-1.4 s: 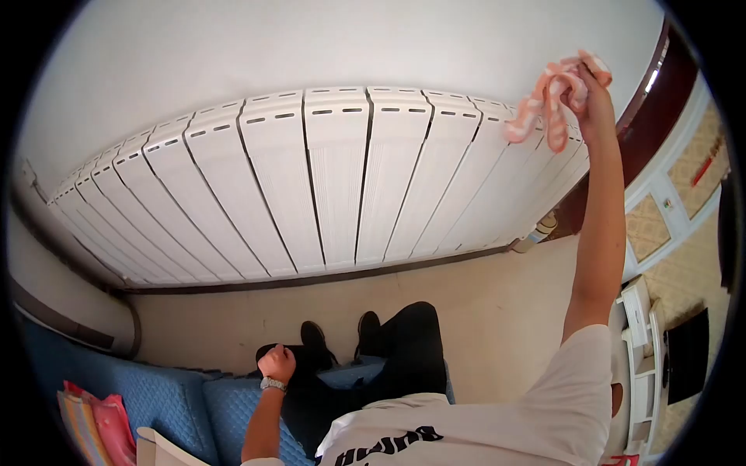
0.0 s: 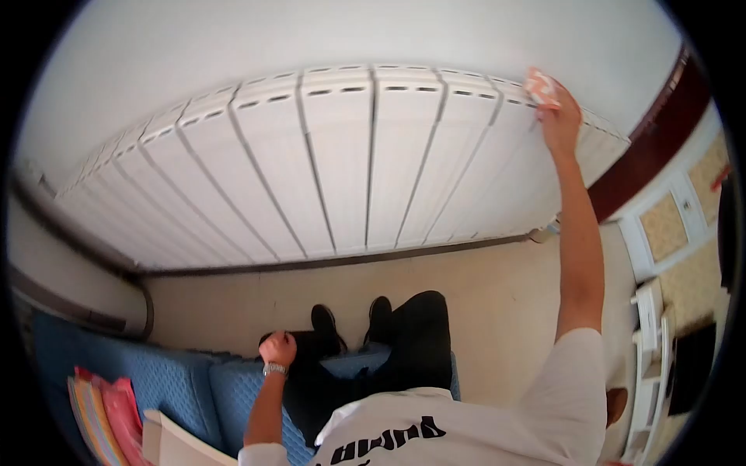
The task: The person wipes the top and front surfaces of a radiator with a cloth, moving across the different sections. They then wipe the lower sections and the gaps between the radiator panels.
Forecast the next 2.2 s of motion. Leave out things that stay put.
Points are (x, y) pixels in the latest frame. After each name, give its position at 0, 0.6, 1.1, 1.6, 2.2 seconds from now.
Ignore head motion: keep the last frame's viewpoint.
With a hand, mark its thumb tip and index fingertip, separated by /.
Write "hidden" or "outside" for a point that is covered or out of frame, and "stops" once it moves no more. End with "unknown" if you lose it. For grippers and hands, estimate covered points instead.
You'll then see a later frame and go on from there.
pink and white patterned cloth: (542, 90) (493, 105) (413, 95) (396, 80) (376, 63)
left hand: (287, 331)/(284, 335) (278, 335)/(276, 341) (272, 425)/(259, 429) (270, 427)/(260, 434) (261, 434)/(267, 433)
right hand: (542, 93)/(539, 77) (497, 112)/(501, 82) (414, 87)/(408, 70) (296, 67)/(300, 58) (368, 66)/(367, 44)

